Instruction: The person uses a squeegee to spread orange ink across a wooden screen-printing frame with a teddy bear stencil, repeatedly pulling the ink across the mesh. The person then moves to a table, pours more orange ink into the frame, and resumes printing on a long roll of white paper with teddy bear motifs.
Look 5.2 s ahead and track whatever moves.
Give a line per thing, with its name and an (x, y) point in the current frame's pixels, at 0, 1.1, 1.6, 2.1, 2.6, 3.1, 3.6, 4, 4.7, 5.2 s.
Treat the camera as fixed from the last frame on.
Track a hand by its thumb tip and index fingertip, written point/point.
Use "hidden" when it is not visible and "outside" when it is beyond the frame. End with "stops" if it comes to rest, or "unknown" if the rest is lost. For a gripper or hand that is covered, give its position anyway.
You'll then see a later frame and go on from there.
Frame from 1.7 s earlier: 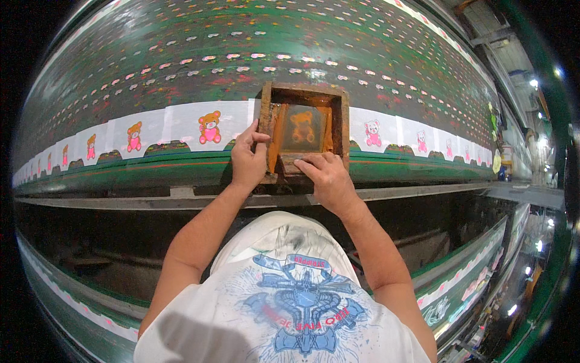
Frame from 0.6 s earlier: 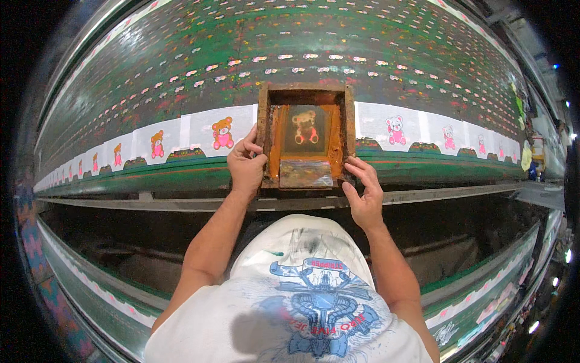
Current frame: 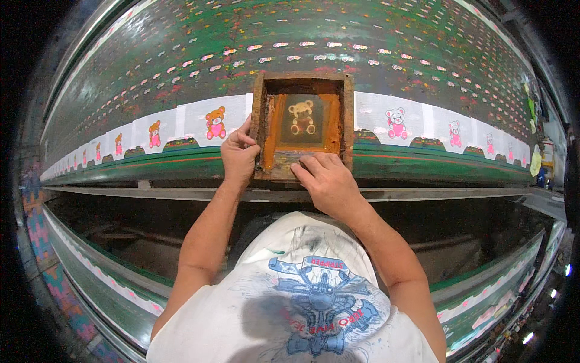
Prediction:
wooden screen-printing frame with teddy bear stencil: (303, 126) (308, 123) (305, 125) (367, 125) (395, 129) (390, 128) (391, 131) (395, 128) (399, 128) (444, 135)
paint-stained wooden squeegee: (295, 167) (299, 147) (299, 166) (363, 167) (390, 168) (394, 167) (398, 105) (397, 145) (398, 167) (440, 167)
left hand: (259, 146)/(251, 144) (269, 145)/(264, 146) (264, 144)/(261, 145) (320, 141)/(317, 143) (346, 145)/(342, 143) (349, 144)/(346, 144) (357, 144)/(356, 145) (358, 147)/(356, 148) (356, 140)/(353, 141) (410, 142)/(410, 142)
right hand: (305, 182)/(299, 167) (320, 159)/(299, 145) (325, 176)/(326, 158) (395, 176)/(401, 161) (422, 182)/(427, 167) (405, 178)/(398, 166) (417, 109)/(405, 94) (414, 158)/(401, 143) (424, 174)/(431, 158) (461, 176)/(463, 165)

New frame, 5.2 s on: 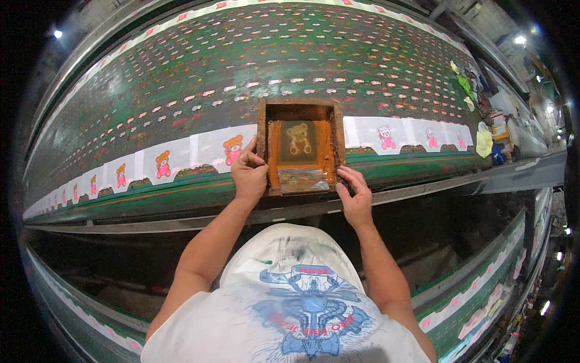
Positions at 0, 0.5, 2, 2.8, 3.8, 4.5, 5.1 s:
wooden screen-printing frame with teddy bear stencil: (300, 145) (316, 145) (317, 148) (319, 145) (378, 143) (385, 142) (384, 141)
paint-stained wooden squeegee: (303, 181) (316, 178) (318, 155) (325, 180) (393, 172) (386, 131) (390, 151)
left hand: (265, 164)/(259, 164) (273, 165)/(267, 162) (283, 169)/(280, 169) (281, 167)/(278, 168) (349, 162)/(347, 161) (355, 162)/(354, 161) (356, 162)/(355, 162)
right hand: (335, 184)/(338, 171) (353, 188)/(353, 172) (336, 159)/(319, 147) (351, 183)/(353, 166) (401, 185)/(400, 170) (398, 127)/(390, 119) (404, 159)/(392, 148)

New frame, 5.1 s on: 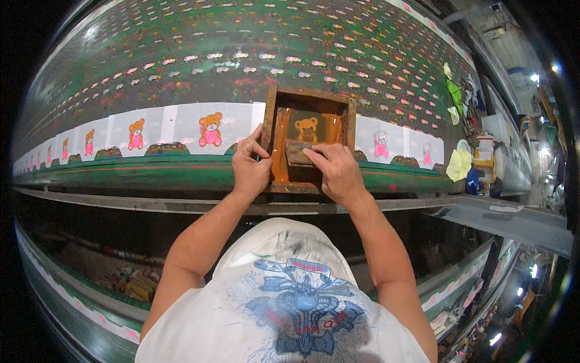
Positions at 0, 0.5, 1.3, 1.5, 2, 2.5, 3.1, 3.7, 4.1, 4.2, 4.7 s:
wooden screen-printing frame with teddy bear stencil: (308, 138) (307, 140) (378, 149) (369, 147) (375, 146) (379, 147) (376, 149) (403, 151) (424, 157) stops
paint-stained wooden squeegee: (306, 153) (307, 181) (378, 182) (385, 183) (385, 182) (387, 130) (381, 180) (404, 185) (426, 185) stops
left hand: (266, 159)/(262, 159) (266, 157)/(261, 158) (337, 160)/(335, 160) (335, 160)/(332, 159) (341, 162)/(340, 160) (343, 163)/(342, 163) (343, 165)/(342, 165) (372, 166)/(373, 168) (396, 169)/(398, 169) stops
right hand: (327, 166)/(310, 150) (315, 198)/(314, 178) (398, 193)/(403, 181) (393, 200)/(398, 187) (394, 186)/(388, 175) (398, 131)/(391, 118) (392, 189)/(384, 177) (418, 191)/(421, 179) (437, 191)/(439, 182) (438, 192)/(441, 183) (435, 191)/(434, 182)

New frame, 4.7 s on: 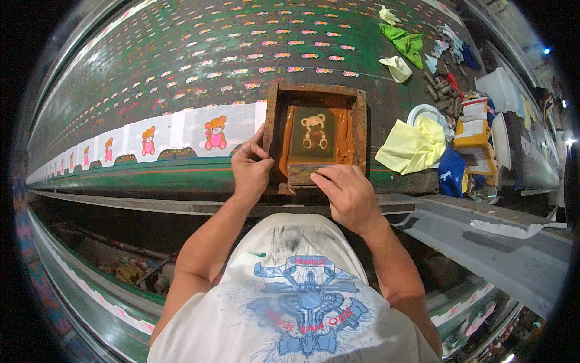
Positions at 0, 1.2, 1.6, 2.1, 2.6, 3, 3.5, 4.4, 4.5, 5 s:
wooden screen-printing frame with teddy bear stencil: (315, 138) (315, 137) (317, 136) (177, 132) (155, 190) (246, 157) (230, 194) (306, 273) stops
paint-stained wooden squeegee: (313, 176) (312, 154) (312, 182) (193, 189) (172, 258) (194, 219) (172, 225) (225, 271) (225, 273) (237, 277)
small pale cream rag: (397, 68) (397, 68) (397, 68) (395, 67) (372, 74) hidden hidden hidden hidden (351, 320)
left hand: (270, 160)/(263, 160) (272, 162)/(267, 160) (269, 161)/(260, 161) (147, 197)/(131, 206) (124, 242)/(111, 241) (157, 164)/(145, 150) (162, 159)/(151, 154) (228, 208)/(215, 213) (231, 209)/(217, 216) (245, 217)/(235, 226)
right hand: (331, 191)/(316, 176) (332, 166)/(313, 151) (332, 187)/(330, 169) (395, 86)/(398, 66) (371, 78)/(367, 70) (291, 153)/(288, 129) (291, 194)/(300, 173) (333, 244)/(339, 225) (339, 259)/(345, 241) (351, 324)/(351, 322)

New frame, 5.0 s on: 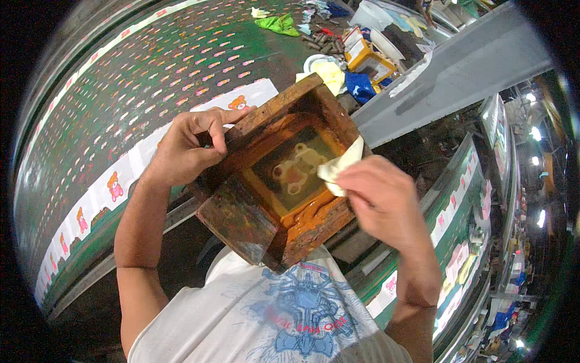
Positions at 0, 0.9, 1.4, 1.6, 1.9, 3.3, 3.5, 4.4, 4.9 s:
wooden screen-printing frame with teddy bear stencil: (285, 172) (371, 214) (399, 273) (402, 283) (409, 301) (443, 236) (450, 219) (461, 128) (469, 120)
paint-stained wooden squeegee: (237, 222) (307, 218) (379, 251) (392, 255) (409, 268) (436, 205) (441, 190) (452, 111) (462, 105)
small pale cream rag: (341, 167) hidden hidden hidden hidden (398, 325) (398, 325) hidden hidden
left hand: (220, 154)/(215, 153) (327, 168)/(320, 156) (407, 226)/(417, 213) (417, 236)/(428, 225) (428, 264)/(436, 257) (450, 206)/(455, 201) (453, 190)/(458, 185) (456, 107)/(458, 104) (466, 100)/(468, 98)
right hand: (352, 192)/(348, 184) (396, 264)/(399, 254) (391, 327)/(397, 297) (379, 338)/(396, 309) (380, 348)/(395, 322) (396, 311)/(393, 314) (413, 289)/(411, 292) (463, 183)/(463, 183) (477, 168)/(477, 169)

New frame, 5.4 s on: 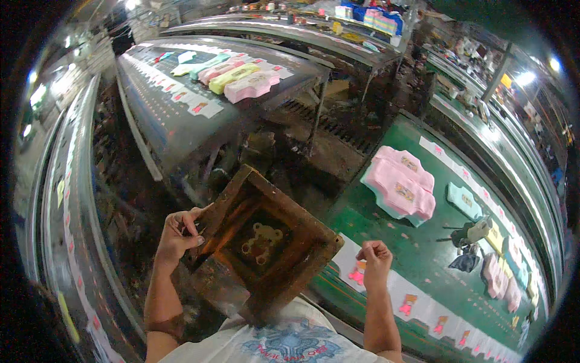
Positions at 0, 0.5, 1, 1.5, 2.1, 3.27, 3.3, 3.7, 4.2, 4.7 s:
wooden screen-printing frame with teddy bear stencil: (261, 245) (236, 168) (295, 113) (343, 81) (387, 74) (414, 60) (415, 60) (429, 66) (434, 44) (411, 35)
paint-stained wooden squeegee: (219, 287) (193, 190) (259, 120) (322, 89) (380, 81) (412, 63) (414, 63) (428, 71) (433, 49) (412, 40)
left hand: (202, 243)/(192, 235) (196, 160)/(190, 152) (262, 101)/(260, 94) (317, 76)/(314, 71) (371, 68)/(370, 66) (402, 58)/(402, 57) (405, 59)/(404, 57) (418, 51)/(418, 51) (402, 36)/(401, 36) (393, 39)/(393, 41)
right hand: (364, 244)/(363, 247) (270, 230)/(268, 227) (298, 161)/(296, 156) (351, 107)/(351, 109) (396, 89)/(397, 96) (422, 65)/(421, 68) (424, 66)/(423, 69) (437, 72)/(436, 74) (440, 52)/(437, 52) (420, 43)/(417, 43)

